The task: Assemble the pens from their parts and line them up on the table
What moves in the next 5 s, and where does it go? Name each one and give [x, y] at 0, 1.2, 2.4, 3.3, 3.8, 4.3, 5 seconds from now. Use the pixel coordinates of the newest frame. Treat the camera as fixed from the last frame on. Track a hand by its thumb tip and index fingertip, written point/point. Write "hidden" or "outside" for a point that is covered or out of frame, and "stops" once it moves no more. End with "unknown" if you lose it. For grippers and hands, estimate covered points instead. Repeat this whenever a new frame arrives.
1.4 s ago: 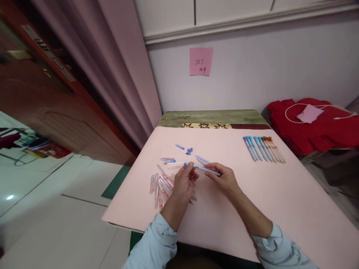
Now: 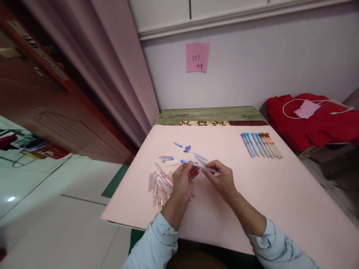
left hand: [194, 161]/[192, 165] [198, 164]/[195, 164] [195, 165]/[189, 163] [198, 165]/[199, 167] [198, 166]/[199, 168] [200, 166]/[196, 164] [194, 164]/[192, 162]
right hand: [204, 170]/[206, 169] [203, 168]/[202, 178] [200, 171]/[200, 180] [200, 174]/[199, 180] [199, 174]/[199, 179] [197, 177]/[200, 179] [195, 179]/[198, 183]

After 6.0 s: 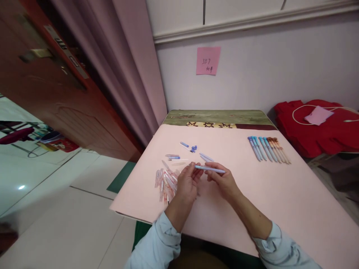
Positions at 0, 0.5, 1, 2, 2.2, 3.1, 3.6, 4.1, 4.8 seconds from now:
light blue pen: [210, 169] [230, 157] [228, 157] [205, 168] [211, 164] [210, 161] [207, 165] [206, 166] [208, 163]
small blue pen topper: hidden hidden hidden hidden [194, 147] [200, 147] [198, 152] [198, 153] [201, 150]
left hand: [194, 162]/[194, 164] [177, 156]/[175, 155] [176, 157]/[173, 156] [206, 162]/[203, 168] [196, 150]/[194, 150] [201, 146]/[197, 144] [198, 151]/[196, 148] [198, 151]/[197, 150] [181, 148]/[182, 146]
right hand: [208, 171]/[207, 165] [235, 153]/[231, 155] [229, 156]/[228, 156] [206, 174]/[205, 171] [210, 168]/[210, 168] [212, 168]/[211, 169] [210, 172]/[209, 173] [208, 172]/[207, 174] [210, 169]/[211, 168]

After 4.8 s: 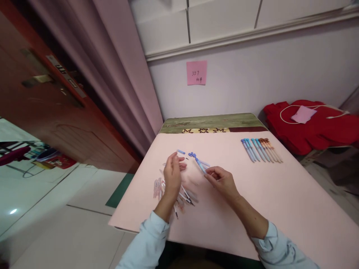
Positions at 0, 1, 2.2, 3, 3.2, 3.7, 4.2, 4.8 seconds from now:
light blue pen: [203, 169] [244, 147] [243, 150] stops
blue pen upper section: [171, 165] [171, 165] [171, 165] [176, 166] [177, 166] [183, 161] [197, 169] [189, 171]
small blue pen topper: [195, 157] [241, 140] stops
left hand: [176, 157]/[177, 154] [138, 185]/[137, 182] [146, 178]/[145, 178] [170, 167]/[173, 167] [171, 168]/[175, 167] [182, 164]/[181, 163] [197, 170]/[194, 165] [188, 169]/[186, 169]
right hand: [206, 175]/[207, 173] [243, 151]/[244, 152] [215, 163]/[215, 164] [215, 161]/[214, 163] [215, 161]/[214, 163] [213, 162]/[212, 164] [202, 174]/[203, 172] [211, 164]/[211, 167]

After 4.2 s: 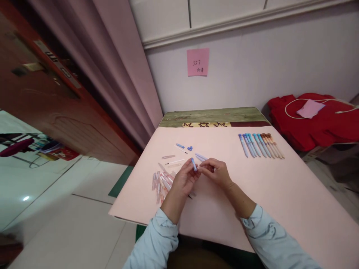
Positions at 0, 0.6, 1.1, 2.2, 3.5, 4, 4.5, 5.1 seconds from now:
blue pen upper section: [194, 164] [187, 166] [183, 165] [167, 166] [174, 174] hidden hidden [181, 170]
pale blue pen barrel: [201, 157] [201, 157] [201, 157] [208, 144] [212, 151] stops
white ink refill: [182, 150] [182, 150] [182, 150] [182, 150] [182, 150] [179, 154] [184, 162] [189, 165]
left hand: [195, 164]/[192, 159] [186, 164]/[184, 163] [181, 165]/[178, 164] [165, 167]/[163, 166] [175, 174]/[173, 170] [178, 168]/[172, 173] [184, 164]/[181, 168] [187, 160]/[183, 164]
right hand: [200, 169]/[201, 166] [209, 159]/[209, 161] [208, 163]/[208, 163] [212, 148]/[213, 145] [189, 153]/[190, 154] [183, 154]/[185, 155] [192, 169]/[192, 170] [206, 159]/[206, 160]

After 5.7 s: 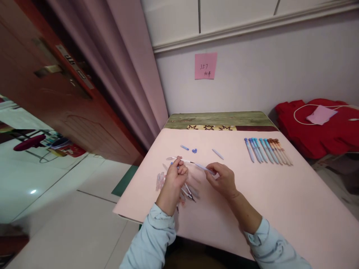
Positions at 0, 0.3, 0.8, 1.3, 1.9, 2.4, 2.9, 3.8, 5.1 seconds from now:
blue pen upper section: [173, 164] [173, 165] [174, 165] [187, 170] [183, 165] stops
pale blue pen barrel: [206, 169] [206, 171] [206, 171] [205, 169] [201, 174] [202, 172] [201, 171] [198, 170] [198, 172]
white ink refill: [184, 161] [185, 162] [186, 163] [195, 158] [190, 168] hidden hidden hidden hidden
left hand: [181, 157]/[179, 160] [182, 158]/[180, 161] [184, 158]/[181, 161] [188, 159]/[189, 163] [184, 163]/[182, 160] [188, 162]/[191, 160] [189, 162]/[189, 164] stops
right hand: [209, 171]/[208, 172] [209, 172]/[208, 173] [208, 173]/[208, 174] [205, 169]/[205, 170] [205, 176]/[204, 176] [205, 173]/[205, 174] [204, 173]/[206, 172] [204, 171]/[204, 177] [201, 175]/[202, 176]

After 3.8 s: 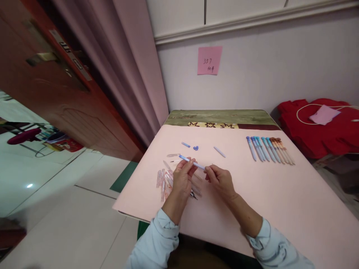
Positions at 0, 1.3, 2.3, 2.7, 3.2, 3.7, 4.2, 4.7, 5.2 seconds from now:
blue pen upper section: [185, 158] [186, 160] [189, 161] [192, 158] [210, 145] [210, 145] [200, 151] stops
pale blue pen barrel: [202, 167] [202, 169] [201, 173] [202, 170] [216, 157] [215, 157] [210, 160] stops
left hand: [192, 160]/[189, 159] [191, 160]/[191, 161] [195, 163]/[195, 167] [200, 160]/[199, 164] [192, 150]/[193, 148] [197, 149]/[197, 149] [195, 147]/[190, 146] [196, 150]/[192, 148] [195, 148]/[194, 147]
right hand: [206, 169]/[206, 174] [203, 172]/[204, 173] [200, 176]/[201, 173] [203, 173]/[203, 174] [219, 160]/[217, 160] [218, 159]/[215, 160] [214, 163]/[211, 162] [213, 164]/[210, 163] [211, 165]/[209, 162]

